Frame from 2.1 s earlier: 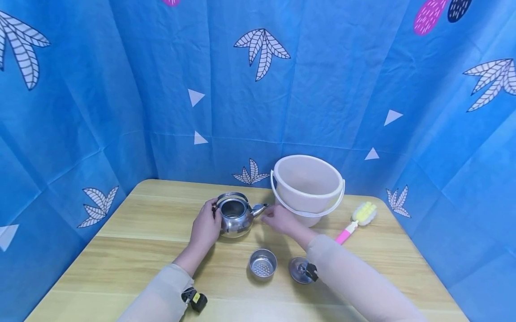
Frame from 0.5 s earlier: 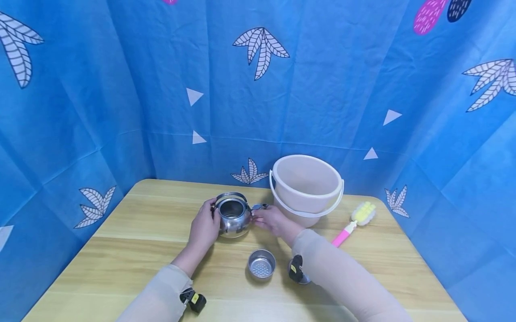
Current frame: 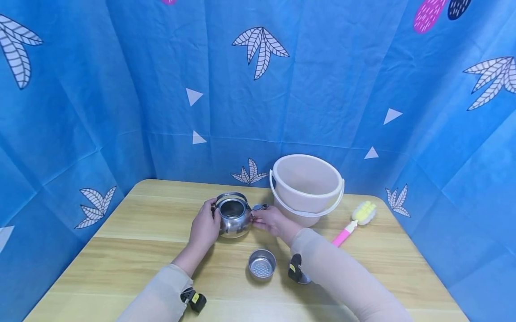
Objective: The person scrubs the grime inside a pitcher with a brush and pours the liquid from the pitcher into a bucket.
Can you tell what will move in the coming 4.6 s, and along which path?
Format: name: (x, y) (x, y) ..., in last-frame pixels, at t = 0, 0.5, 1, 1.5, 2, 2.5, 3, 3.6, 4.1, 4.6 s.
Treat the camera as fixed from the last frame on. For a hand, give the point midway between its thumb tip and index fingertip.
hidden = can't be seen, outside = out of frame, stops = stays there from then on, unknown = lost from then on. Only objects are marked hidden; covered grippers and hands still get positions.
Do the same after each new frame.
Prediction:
stainless steel teapot pitcher: (233, 216) (234, 217) (235, 218) (235, 218) (235, 214) (235, 211) (235, 204) (242, 191) (253, 180) (262, 171)
left hand: (213, 205) (214, 204) (214, 206) (214, 204) (214, 202) (213, 197) (213, 189) (219, 174) (232, 163) (241, 153)
right hand: (248, 214) (248, 214) (249, 215) (250, 214) (253, 210) (253, 207) (262, 195) (260, 190) (272, 180) (281, 172)

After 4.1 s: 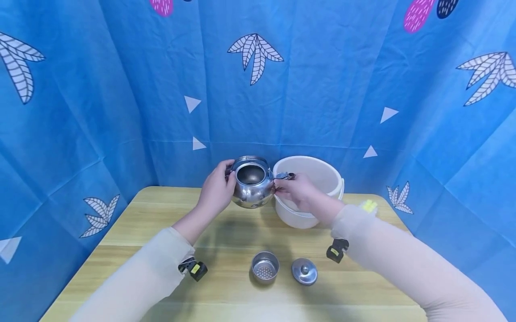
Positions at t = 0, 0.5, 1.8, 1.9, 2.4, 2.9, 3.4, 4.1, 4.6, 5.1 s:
stainless steel teapot pitcher: (252, 182) (261, 174) (286, 158) (287, 157) (293, 155) (296, 157) (298, 160) (299, 164) stops
left hand: (230, 166) (240, 156) (265, 142) (266, 141) (272, 142) (276, 146) (279, 153) (278, 157) stops
right hand: (271, 182) (280, 174) (306, 157) (307, 156) (313, 154) (314, 157) (320, 157) stops

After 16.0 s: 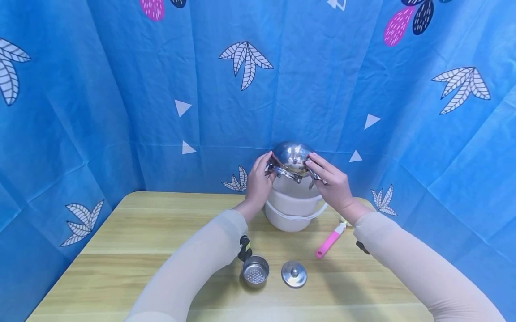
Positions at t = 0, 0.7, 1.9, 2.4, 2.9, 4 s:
stainless steel teapot pitcher: (291, 160) (292, 162) (294, 165) (293, 167) (290, 167) (268, 170)
left hand: (271, 161) (272, 161) (273, 161) (272, 162) (269, 162) (247, 163)
right hand: (309, 167) (308, 165) (310, 160) (309, 160) (307, 160) (286, 163)

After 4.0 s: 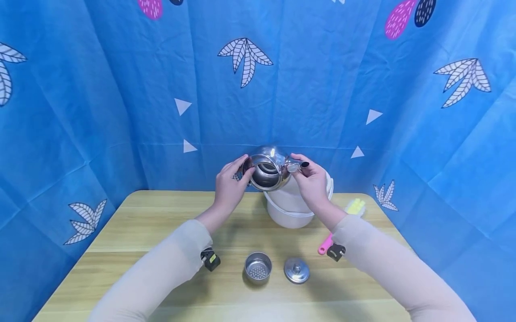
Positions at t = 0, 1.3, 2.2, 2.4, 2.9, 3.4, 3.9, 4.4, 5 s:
stainless steel teapot pitcher: (269, 168) (241, 186) (233, 203) (230, 207) (226, 215) (224, 218) (221, 223) (217, 227) (213, 232)
left hand: (248, 162) (220, 179) (211, 196) (211, 199) (207, 206) (205, 208) (202, 212) (199, 215) (196, 220)
right hand: (287, 161) (260, 178) (249, 193) (248, 196) (244, 203) (242, 206) (240, 210) (236, 215) (232, 220)

